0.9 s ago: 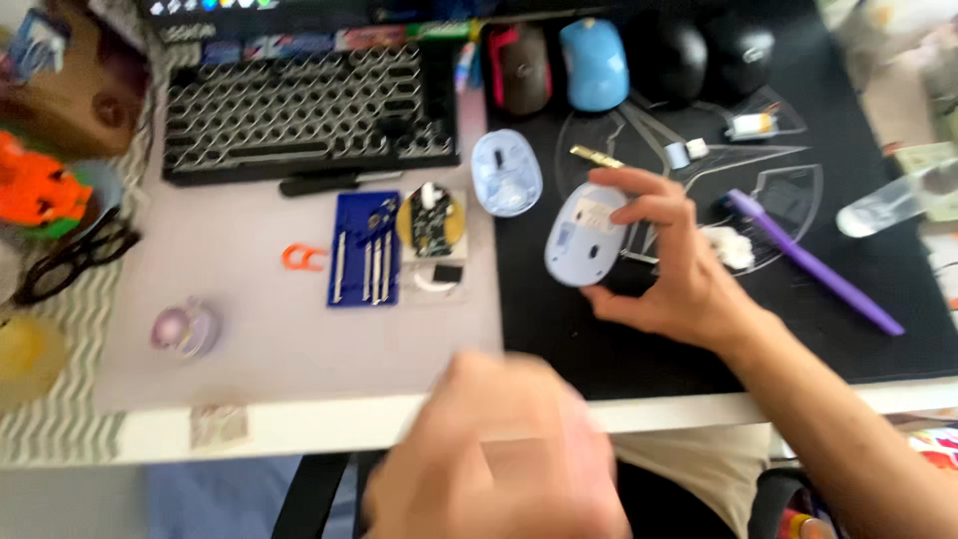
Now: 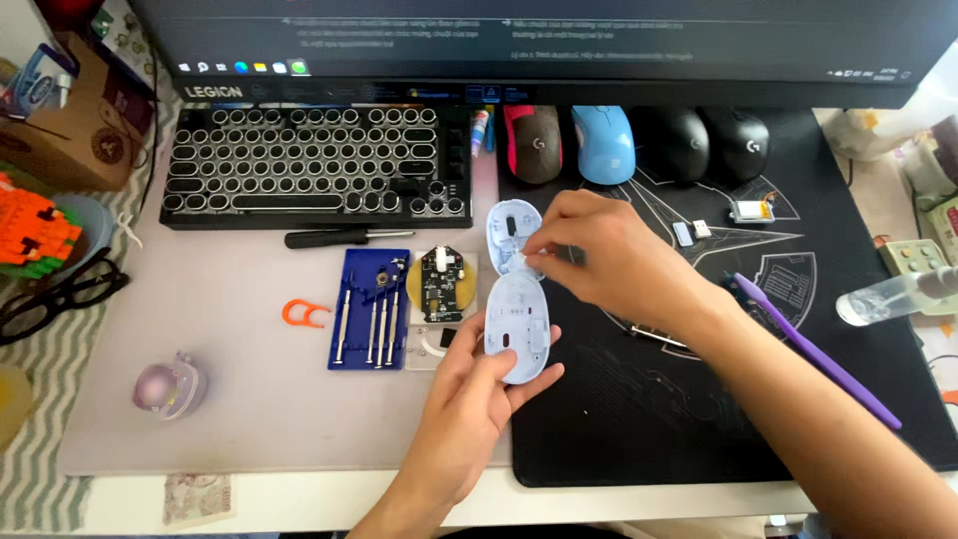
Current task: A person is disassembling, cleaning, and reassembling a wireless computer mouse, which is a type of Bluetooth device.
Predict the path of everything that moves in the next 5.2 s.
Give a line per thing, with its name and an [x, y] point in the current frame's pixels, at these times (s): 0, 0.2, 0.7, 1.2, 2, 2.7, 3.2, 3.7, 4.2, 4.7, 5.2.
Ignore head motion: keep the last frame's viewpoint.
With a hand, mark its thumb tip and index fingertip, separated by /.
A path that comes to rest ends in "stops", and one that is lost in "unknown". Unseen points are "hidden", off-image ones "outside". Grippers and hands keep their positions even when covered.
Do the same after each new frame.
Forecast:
pale blue mouse bottom shell: [516, 326] [503, 322] [485, 319] [501, 330] [518, 326] [628, 243] [611, 256] [615, 265] [606, 272] [579, 289] [568, 292]
tiny white piece: [519, 259] [514, 263] [517, 265] [520, 267] [573, 249] [643, 230] [629, 243] [629, 240] hidden hidden hidden
left hand: [510, 352]/[520, 303] [495, 359]/[501, 299] [482, 351]/[486, 291] [493, 347]/[497, 296] [478, 331]/[509, 285] [609, 255]/[646, 228] [588, 264]/[621, 241] [602, 286]/[618, 244] [620, 305]/[606, 255] [595, 284]/[582, 263] [584, 279]/[576, 255]
right hand: [535, 257]/[528, 251] [524, 263]/[522, 263] [527, 267]/[531, 274] [532, 276]/[547, 279] [574, 249]/[570, 257] [654, 226]/[651, 225] [643, 239]/[633, 244] [635, 245]/[633, 247] [622, 255]/[646, 234] [599, 267]/[620, 255] [610, 262]/[608, 256]

